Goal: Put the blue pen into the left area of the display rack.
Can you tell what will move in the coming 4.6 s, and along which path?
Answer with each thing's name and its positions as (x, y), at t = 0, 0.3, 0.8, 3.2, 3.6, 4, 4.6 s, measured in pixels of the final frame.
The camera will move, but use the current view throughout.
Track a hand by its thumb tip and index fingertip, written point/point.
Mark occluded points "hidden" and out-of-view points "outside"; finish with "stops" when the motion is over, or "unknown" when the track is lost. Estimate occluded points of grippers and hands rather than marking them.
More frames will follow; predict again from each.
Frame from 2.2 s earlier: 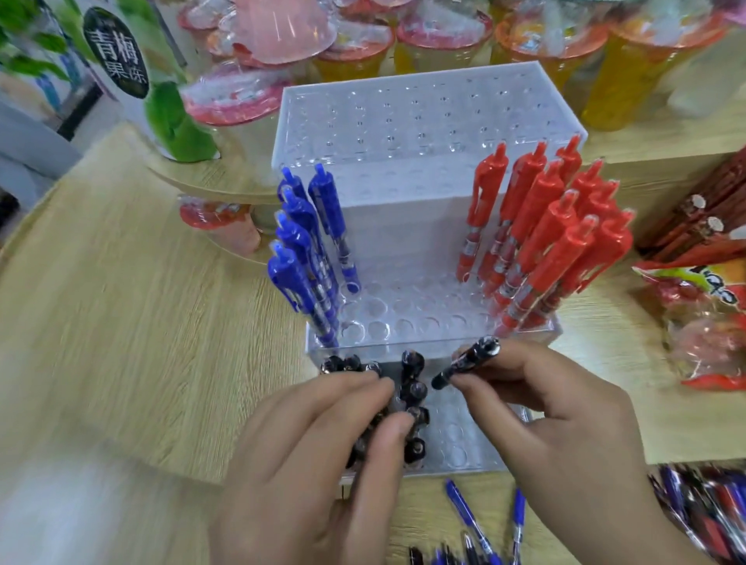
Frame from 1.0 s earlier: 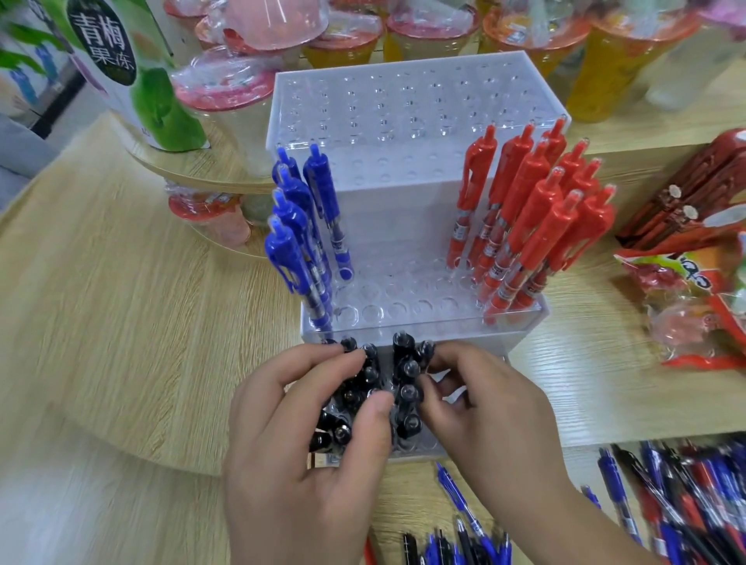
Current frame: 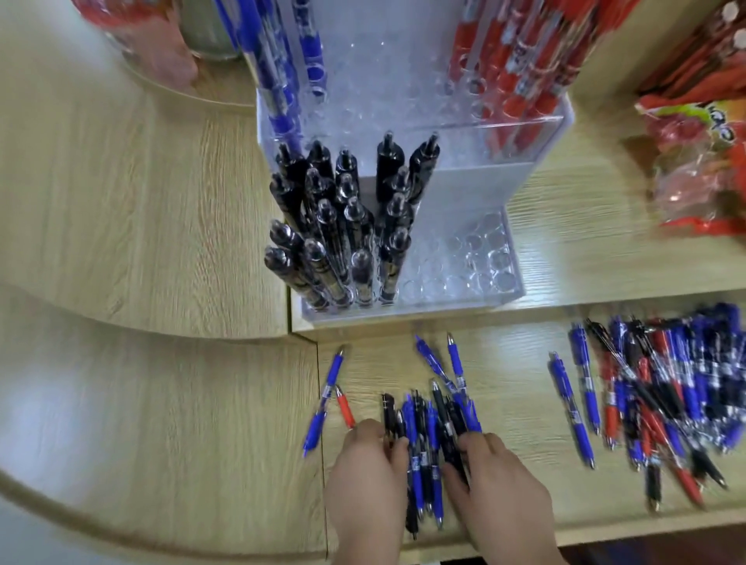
black pen: (389, 422) (394, 417) (407, 374) (434, 269) (432, 252) (428, 241) (397, 271)
black pen: (456, 419) (453, 412) (479, 424) (449, 175) (425, 208) (419, 208) (431, 215)
left hand: (404, 431)/(388, 428) (397, 420)/(390, 429) (420, 384)/(409, 329) (448, 285)/(421, 246) (421, 223)/(415, 231) (407, 244)/(398, 250) (353, 327)/(312, 311)
right hand: (435, 455)/(448, 433) (440, 428)/(449, 418) (465, 420)/(470, 414) (441, 198)/(437, 168) (436, 221)/(419, 213) (444, 221)/(432, 218) (412, 266)/(402, 249)

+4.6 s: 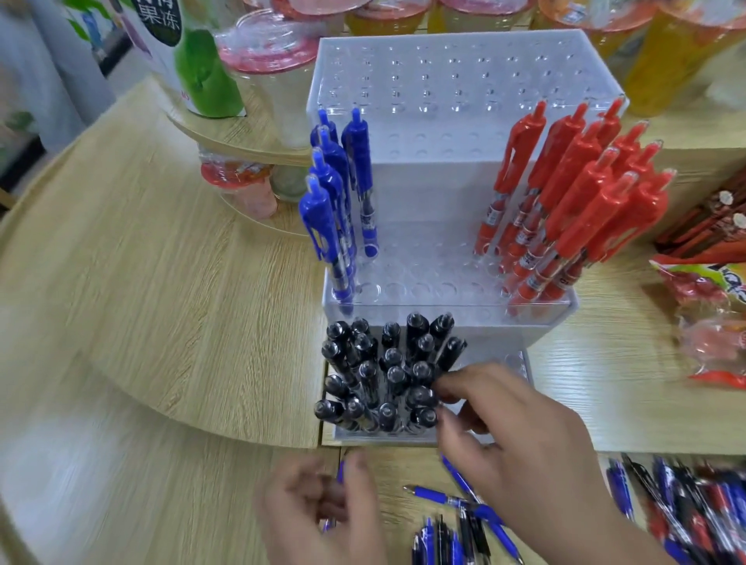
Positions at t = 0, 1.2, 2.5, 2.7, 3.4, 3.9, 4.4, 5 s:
blue pen: (342, 471) (329, 519) (394, 342) (329, 239) (364, 103) (359, 145) (346, 87) (333, 64)
red pen: (367, 508) (367, 508) (634, 416) outside (543, 121) (544, 113) (550, 118) (539, 119)
left hand: (379, 464)/(344, 443) (327, 541)/(313, 519) (373, 446)/(386, 416) (293, 313)/(379, 268) (315, 69)/(360, 85) (347, 101)/(373, 125) (350, 102)/(361, 70) (327, 80)/(363, 51)
right hand: (437, 411)/(428, 393) outside (675, 501)/(723, 489) outside (604, 27)/(544, 32) (584, 33)/(509, 62) (563, 86)/(546, 74) (530, 118)/(580, 88)

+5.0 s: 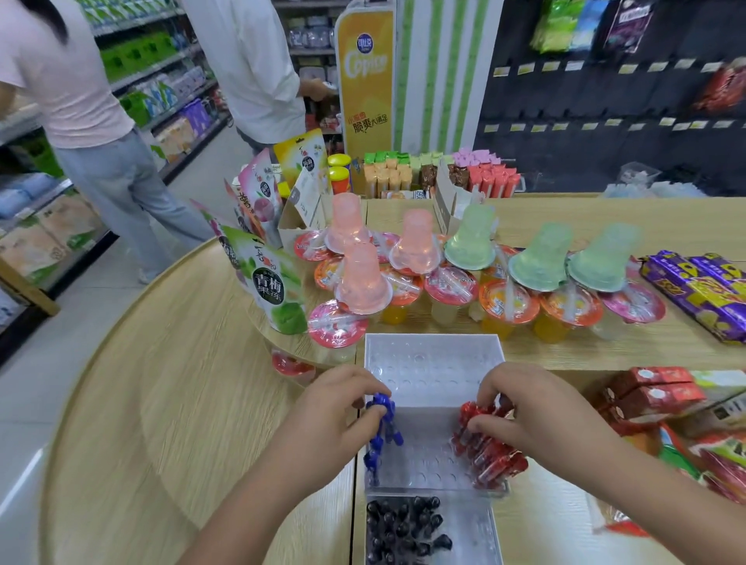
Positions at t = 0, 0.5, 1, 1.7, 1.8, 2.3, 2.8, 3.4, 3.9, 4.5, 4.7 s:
left hand: (381, 408)/(396, 399) (374, 408)/(392, 395) (383, 415)/(401, 401) (376, 408)/(389, 404) (377, 409)/(391, 406) (370, 409)/(374, 396) (346, 431)/(359, 416) outside outside outside outside
right hand: (466, 427)/(486, 414) (466, 421)/(483, 412) (460, 411)/(481, 397) (377, 415)/(386, 400) (379, 420)/(388, 408) (388, 418)/(394, 412) (424, 441)/(425, 432) outside outside outside outside

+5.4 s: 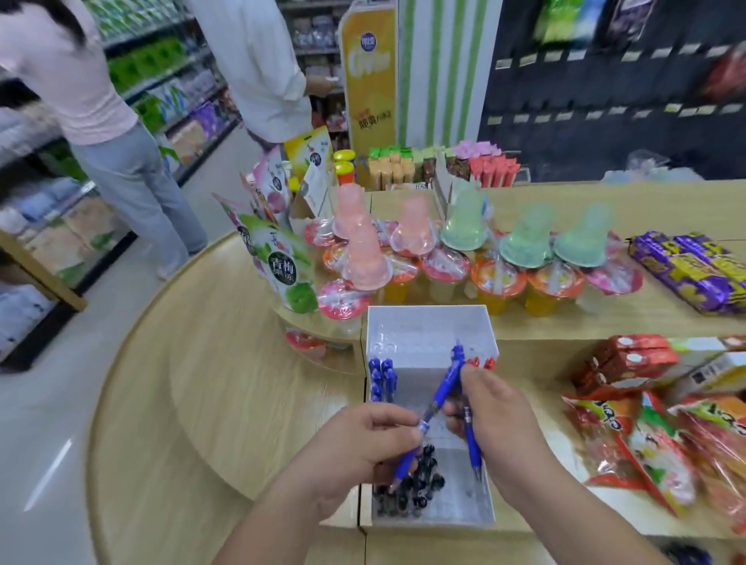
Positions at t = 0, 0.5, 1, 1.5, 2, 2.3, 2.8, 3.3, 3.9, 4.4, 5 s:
blue pen: (429, 414) (416, 382) (415, 405) (397, 366) (386, 379) (383, 390) (384, 400) (388, 409) (390, 415) stops
blue pen: (470, 429) (436, 382) (439, 392) (431, 362) (411, 375) (397, 386) (393, 391) (391, 394) (391, 392) hidden hidden
left hand: (422, 439)/(420, 426) (423, 413)/(411, 396) (411, 343)/(413, 361) (391, 326)/(392, 325) (388, 359)/(390, 356) (387, 377)/(393, 374) (390, 398)/(390, 386) (392, 413)/(384, 404) (371, 433)/(350, 398) outside outside
right hand: (463, 370)/(442, 386) (412, 362)/(401, 359) (411, 369)/(402, 369) (434, 330)/(423, 328) (418, 363)/(417, 356) (403, 377)/(403, 373) (397, 392)/(390, 383) (395, 393)/(393, 396) (432, 429)/(423, 421) outside outside

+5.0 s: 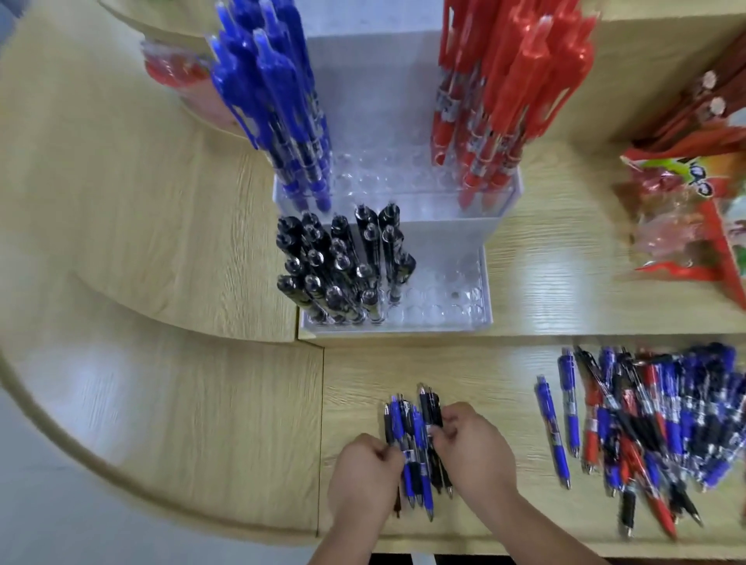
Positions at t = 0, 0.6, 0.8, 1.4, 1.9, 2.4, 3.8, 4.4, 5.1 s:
black pen: (390, 454) (360, 458) (341, 492) (309, 442) (310, 368) (302, 368) (466, 240) (418, 271) (417, 255)
black pen: (439, 440) (434, 452) (473, 441) (428, 286) (401, 288) (392, 295) hidden hidden hidden
left hand: (396, 442)/(393, 454) (371, 437)/(370, 435) (363, 429)/(353, 418) (307, 403)/(324, 376) (303, 349)/(313, 344) (298, 361)/(314, 348) (425, 294)/(354, 185) (413, 295)/(357, 186) (412, 294)/(358, 184)
right hand: (432, 422)/(438, 414) (427, 425)/(436, 426) (460, 410)/(467, 408) (425, 290)/(434, 293) (397, 301)/(402, 291) (393, 304)/(402, 300) (468, 230)/(474, 240) (443, 271)/(428, 253) (418, 286)/(425, 268)

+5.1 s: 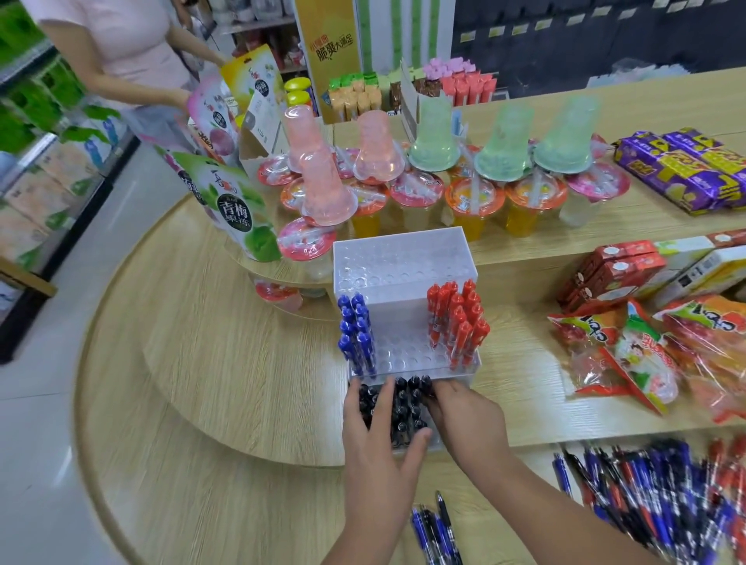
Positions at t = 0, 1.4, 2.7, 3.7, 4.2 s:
black pen: (428, 390) (436, 377) hidden hidden hidden
black pen: (446, 524) (451, 534) (497, 443) (488, 395) (450, 392)
blue pen: (421, 537) (424, 532) (443, 427) (445, 415) (432, 416)
left hand: (429, 430)/(396, 376) (429, 539)/(431, 540) (448, 433)/(454, 429) (450, 417)/(454, 427) (436, 419)/(442, 424)
right hand: (432, 417)/(434, 404) (447, 534)/(448, 542) (507, 451)/(487, 438) (492, 396)/(488, 405) (451, 394)/(452, 400)

